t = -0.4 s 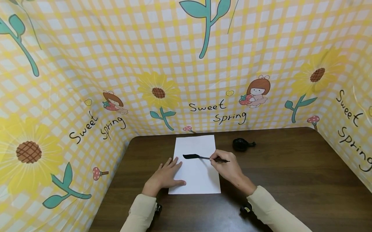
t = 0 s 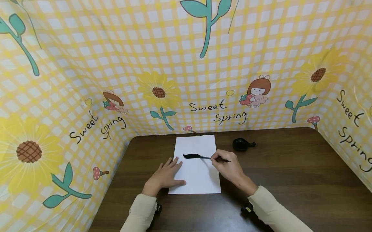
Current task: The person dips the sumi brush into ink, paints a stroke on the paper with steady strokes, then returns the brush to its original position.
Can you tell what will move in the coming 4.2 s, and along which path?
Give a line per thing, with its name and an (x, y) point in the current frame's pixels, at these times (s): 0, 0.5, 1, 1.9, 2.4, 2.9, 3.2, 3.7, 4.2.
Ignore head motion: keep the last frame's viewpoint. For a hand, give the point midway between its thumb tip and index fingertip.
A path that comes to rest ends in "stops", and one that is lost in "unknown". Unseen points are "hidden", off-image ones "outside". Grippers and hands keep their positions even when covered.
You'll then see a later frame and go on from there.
black sumi brush: (214, 159) (217, 159) (220, 159) (222, 158) (223, 158) (224, 157) stops
right hand: (205, 160) (207, 159) (210, 159) (212, 158) (214, 159) (215, 158) stops

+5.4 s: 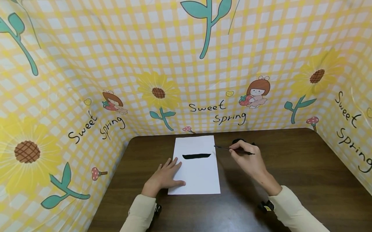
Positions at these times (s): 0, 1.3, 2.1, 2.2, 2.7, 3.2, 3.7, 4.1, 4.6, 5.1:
black sumi brush: (235, 150) (251, 141) (259, 135) (260, 135) (263, 133) (263, 133) (263, 135) (262, 138) (261, 140) (259, 143)
right hand: (223, 150) (236, 139) (246, 134) (247, 134) (250, 132) (251, 132) (250, 135) (250, 137) (250, 140) (247, 143)

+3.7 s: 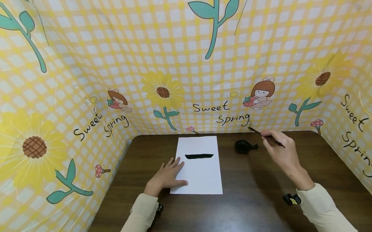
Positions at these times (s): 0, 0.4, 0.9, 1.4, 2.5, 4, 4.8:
black sumi brush: (267, 137) (266, 139) (265, 141) (263, 144) (261, 150) (259, 156) (256, 159)
right hand: (254, 136) (254, 139) (254, 141) (251, 144) (251, 148) (250, 157) (249, 160)

